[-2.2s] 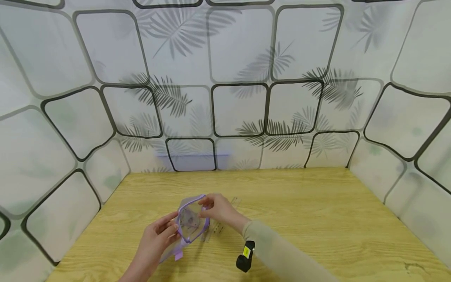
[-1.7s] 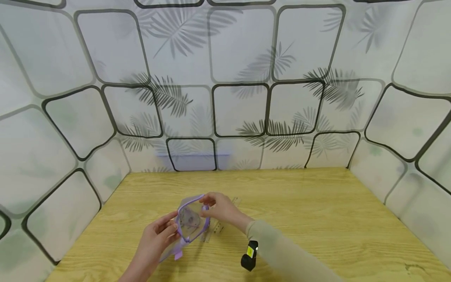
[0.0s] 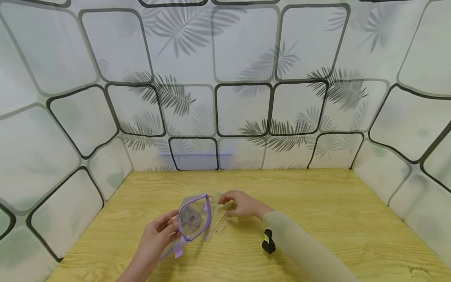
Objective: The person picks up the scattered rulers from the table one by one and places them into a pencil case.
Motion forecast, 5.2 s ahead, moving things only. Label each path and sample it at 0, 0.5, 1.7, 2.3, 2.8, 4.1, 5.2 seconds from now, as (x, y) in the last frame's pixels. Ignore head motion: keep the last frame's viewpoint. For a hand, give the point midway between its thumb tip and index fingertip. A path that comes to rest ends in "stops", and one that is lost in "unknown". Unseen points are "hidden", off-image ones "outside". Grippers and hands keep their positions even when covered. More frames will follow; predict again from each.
clear ruler with dark print: (225, 218) (228, 216) (236, 216) (240, 219) (243, 219) (246, 218) (236, 220)
right hand: (222, 209) (227, 212) (237, 215) (241, 218) (241, 218) (241, 212) (230, 214)

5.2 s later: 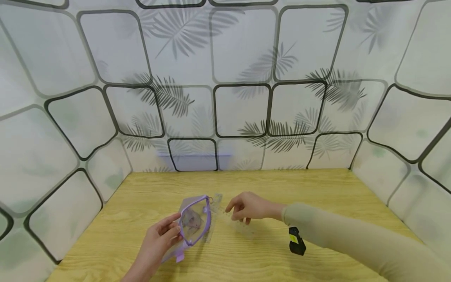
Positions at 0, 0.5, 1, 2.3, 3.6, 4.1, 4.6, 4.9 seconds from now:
clear ruler with dark print: (235, 221) (229, 222) (221, 223) (199, 224) (192, 227) (190, 228) hidden hidden
right hand: (229, 215) (223, 216) (215, 217) (200, 215) (193, 219) (195, 218) (199, 214) (201, 210)

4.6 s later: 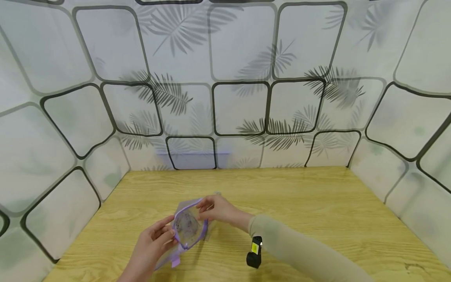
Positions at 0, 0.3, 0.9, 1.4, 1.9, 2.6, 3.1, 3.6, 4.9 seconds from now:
clear stencil ruler: (211, 225) (211, 225) (211, 225) (211, 225) (211, 225) (209, 217) (210, 218) (215, 221) (222, 226)
left hand: (175, 222) (174, 223) (171, 221) (169, 222) (164, 220) (163, 220) (164, 220) stops
right hand: (198, 212) (200, 209) (207, 204) (209, 204) (209, 205) (208, 205) (212, 213) (217, 216) (227, 221)

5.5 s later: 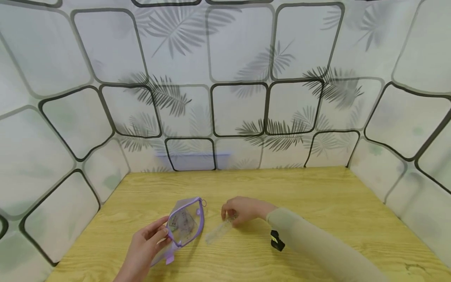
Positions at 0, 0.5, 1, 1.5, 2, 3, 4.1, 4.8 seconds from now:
clear stencil ruler: (225, 226) (227, 226) (230, 230) (234, 231) (238, 233) (240, 233) (224, 229) (214, 228)
right hand: (228, 223) (232, 220) (232, 225) (236, 228) (238, 230) (237, 227) (219, 222) (209, 219)

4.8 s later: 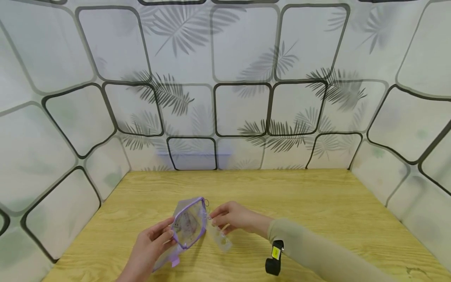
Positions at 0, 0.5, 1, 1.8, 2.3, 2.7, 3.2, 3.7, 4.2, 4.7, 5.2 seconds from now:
clear stencil ruler: (215, 228) (207, 230) (199, 226) (193, 229) (191, 230) (190, 230) (189, 230) (189, 230) hidden hidden hidden
left hand: (173, 226) (174, 225) (176, 226) (178, 227) (177, 226) (177, 225) (177, 226) (177, 226) (178, 227) (180, 226) (187, 224)
right hand: (211, 219) (205, 218) (200, 216) (195, 217) (194, 218) (193, 218) (196, 218) (197, 218) (202, 216) (208, 211) (216, 211)

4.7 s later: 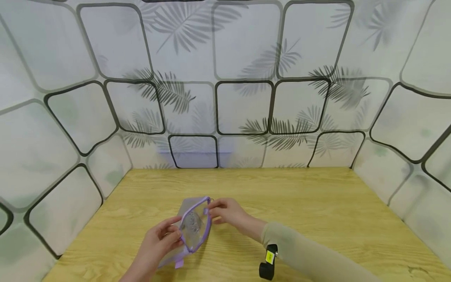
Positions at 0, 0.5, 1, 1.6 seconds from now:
left hand: (181, 224) (188, 222) (192, 225) unknown
right hand: (209, 209) (217, 210) (226, 212) unknown

